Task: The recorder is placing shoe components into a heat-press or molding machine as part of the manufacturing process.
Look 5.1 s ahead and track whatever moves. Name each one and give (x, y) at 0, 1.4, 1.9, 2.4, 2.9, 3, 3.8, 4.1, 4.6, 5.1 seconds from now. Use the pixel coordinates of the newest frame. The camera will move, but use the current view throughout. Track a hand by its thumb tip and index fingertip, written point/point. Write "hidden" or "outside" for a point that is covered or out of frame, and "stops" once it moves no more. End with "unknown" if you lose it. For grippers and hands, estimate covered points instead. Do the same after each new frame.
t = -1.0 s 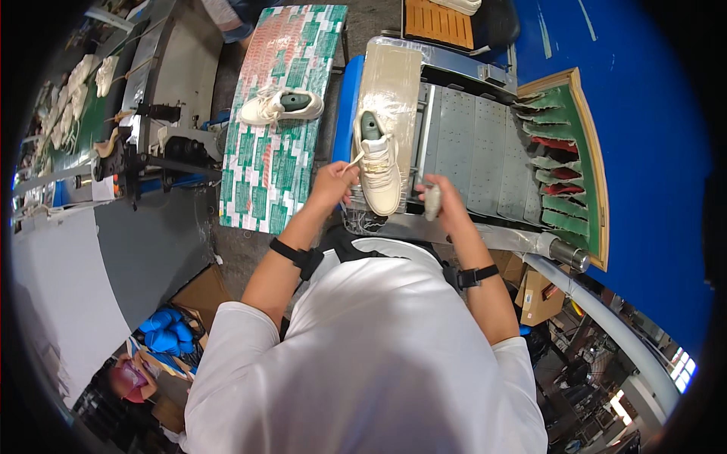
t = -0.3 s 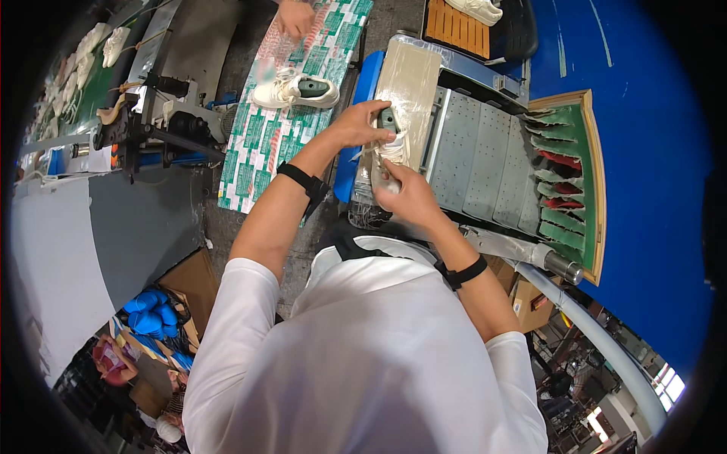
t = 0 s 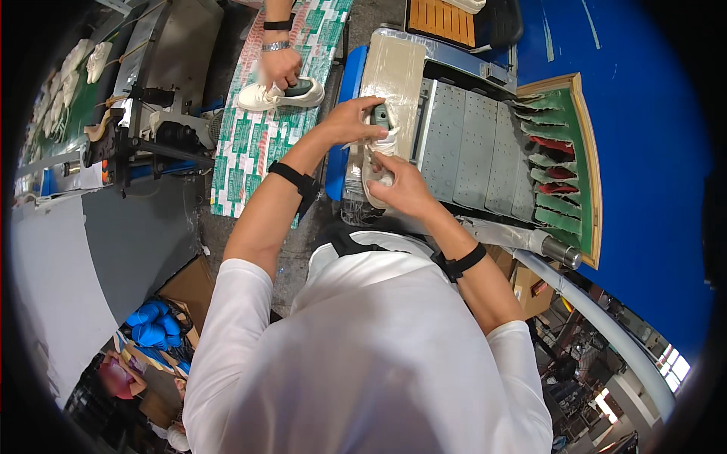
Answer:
cream sneaker with green last: (381, 151) (381, 159) (381, 159) (379, 160) (380, 152) (381, 152) (350, 153) (276, 110) stops
small tool with gray wrapped handle: (382, 176) (415, 195) (403, 176) (397, 201) (379, 185) (377, 182) (444, 222) (431, 226) (441, 237) (460, 258)
left hand: (384, 135)/(382, 101) (391, 133)/(380, 101) (394, 132)/(384, 100) (394, 132)/(382, 101) (396, 134)/(384, 100) (397, 135)/(385, 101) (346, 137)/(344, 129) (280, 117)/(282, 90) (575, 367)/(581, 368) (579, 234)/(582, 232)
right hand: (370, 184)/(376, 157) (408, 205)/(419, 172) (392, 184)/(402, 155) (390, 205)/(399, 167) (376, 194)/(383, 157) (371, 192)/(377, 156) (441, 220)/(447, 208) (424, 233)/(435, 216) (431, 241)/(439, 227) (454, 259)/(461, 245)

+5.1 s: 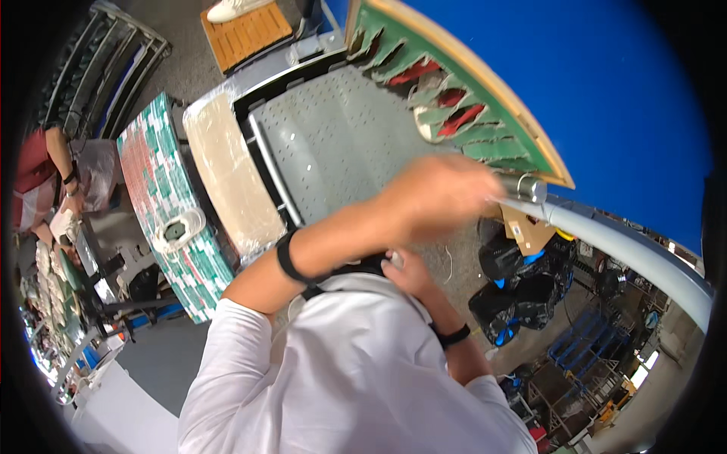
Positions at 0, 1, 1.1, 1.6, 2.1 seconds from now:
cream sneaker with green last: (431, 118) (419, 136) (416, 132) (262, 199) (272, 212)
small tool with gray wrapped handle: (395, 259) (414, 261) (415, 266) (351, 246) (310, 251)
left hand: (475, 203)/(484, 193) (409, 162)/(405, 120) (405, 159)/(401, 120) (288, 222)/(248, 201) (259, 233)/(250, 223)
right hand: (385, 266)/(393, 243) (406, 268)/(414, 248) (405, 270)/(413, 250) (342, 257)/(345, 232) (299, 264)/(301, 235)

